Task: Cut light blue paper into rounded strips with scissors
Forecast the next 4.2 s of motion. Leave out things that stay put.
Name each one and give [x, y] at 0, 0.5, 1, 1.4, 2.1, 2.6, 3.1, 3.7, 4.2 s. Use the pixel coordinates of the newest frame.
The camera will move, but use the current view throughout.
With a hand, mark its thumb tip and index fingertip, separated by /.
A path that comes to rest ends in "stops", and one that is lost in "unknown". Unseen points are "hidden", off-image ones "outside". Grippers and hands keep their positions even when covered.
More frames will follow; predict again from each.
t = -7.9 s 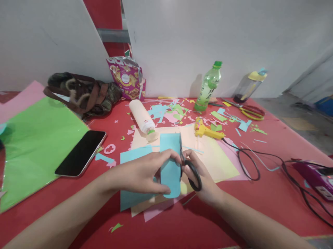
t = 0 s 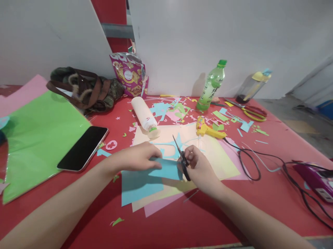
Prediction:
black-handled scissors: [183, 158] [187, 153] [191, 152] [186, 155] [178, 166] stops
light blue rounded paper strip: [161, 168] [166, 150] [169, 144] [164, 139] [159, 132] stops
left hand: [162, 166]/[151, 169] [153, 127]/[149, 134] [177, 148]/[171, 168] [170, 144]/[161, 160] [162, 136]/[151, 150] [163, 138]/[151, 152] stops
right hand: [180, 166]/[186, 159] [182, 160]/[193, 156] [182, 158]/[195, 154] [179, 160]/[191, 156] [184, 173]/[181, 167] [184, 172]/[183, 167] [184, 172]/[183, 167] [185, 172]/[183, 167] [183, 169]/[183, 167]

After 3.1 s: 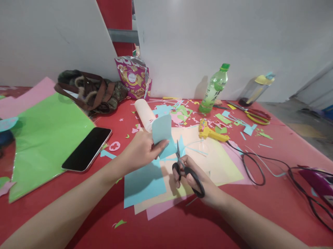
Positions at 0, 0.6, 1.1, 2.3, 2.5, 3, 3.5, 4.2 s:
light blue rounded paper strip: [163, 136] [163, 135] [163, 136] [161, 134] [161, 134] [160, 133] [160, 134] [166, 142]
left hand: [167, 141]/[156, 155] [168, 141]/[155, 155] [167, 141]/[154, 156] [167, 141]/[155, 158] [167, 140]/[155, 157] [165, 142]/[154, 158] [167, 143]/[156, 158] [172, 150]/[162, 161]
right hand: [188, 176]/[186, 170] [190, 175]/[187, 170] [187, 172]/[186, 170] [183, 175]/[186, 172] [182, 175]/[187, 172] [177, 175]/[186, 172] [184, 174]/[185, 169] [187, 173]/[187, 170]

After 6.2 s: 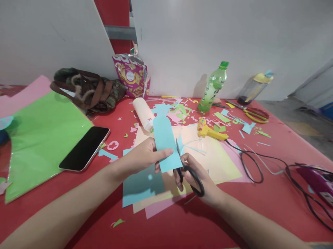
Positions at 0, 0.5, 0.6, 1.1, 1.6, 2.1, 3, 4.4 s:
black-handled scissors: [184, 168] [186, 168] [186, 168] [186, 169] [186, 169] [185, 168] [187, 165] [196, 155]
light blue rounded paper strip: [166, 144] [168, 146] [168, 146] [168, 146] [168, 145] [167, 145] [172, 154] [178, 170]
left hand: [174, 151]/[165, 165] [176, 153]/[168, 166] [176, 153]/[168, 166] [176, 151]/[168, 164] [175, 152]/[167, 164] [175, 151]/[167, 163] [179, 161]/[172, 173] [182, 178]/[173, 190]
right hand: [187, 174]/[186, 169] [186, 170]/[186, 167] [185, 170]/[185, 168] [182, 172]/[186, 169] [181, 173]/[187, 168] [180, 172]/[187, 166] [188, 169]/[186, 166] [181, 162]/[195, 156]

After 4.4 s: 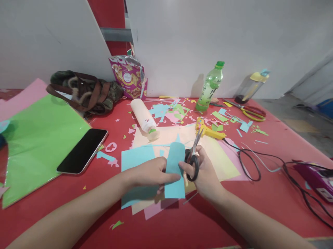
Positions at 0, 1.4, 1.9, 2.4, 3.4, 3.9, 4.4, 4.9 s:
black-handled scissors: [193, 155] [182, 168] [182, 167] [182, 166] [183, 167] [183, 167] [183, 166] [185, 156]
light blue rounded paper strip: [175, 170] [167, 154] [168, 157] [169, 158] [169, 159] [169, 159] [169, 159] [169, 156]
left hand: [180, 177]/[171, 189] [167, 143]/[161, 153] [169, 147]/[160, 158] [169, 147]/[160, 158] [170, 148]/[162, 159] [170, 149]/[162, 160] [171, 147]/[161, 158] [172, 147]/[170, 155]
right hand: [179, 162]/[192, 155] [185, 172]/[183, 167] [184, 170]/[184, 168] [185, 169]/[184, 167] [182, 169]/[183, 167] [180, 169]/[183, 168] [176, 167]/[184, 167] [186, 158]/[184, 153]

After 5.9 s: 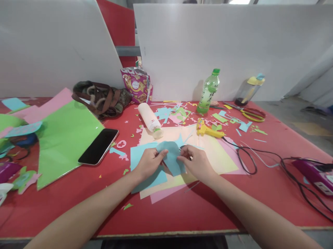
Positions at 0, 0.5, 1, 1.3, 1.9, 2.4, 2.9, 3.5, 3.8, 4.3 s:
light blue rounded paper strip: [163, 149] [142, 154] [139, 161] [137, 161] [144, 143] [162, 166] [165, 171] [164, 164] [165, 161] [166, 164]
light blue square paper sheet: [148, 168] [148, 168] [150, 168] [151, 168] [159, 164] [169, 151] [167, 150] [168, 147] stops
left hand: [168, 149]/[164, 162] [145, 148]/[139, 150] [144, 157]/[140, 147] [142, 152]/[140, 145] [148, 141]/[145, 141] [162, 149]/[161, 149] [162, 154]/[155, 158] [163, 147]/[156, 138] [161, 144]/[164, 146] [166, 150]/[166, 146]
right hand: [179, 157]/[182, 157] [182, 152]/[180, 155] [176, 162]/[167, 155] [180, 158]/[174, 151] [178, 151]/[182, 158] [180, 152]/[181, 157] [174, 155]/[176, 161] [176, 152]/[177, 158] [177, 151]/[177, 156] [178, 151]/[176, 155]

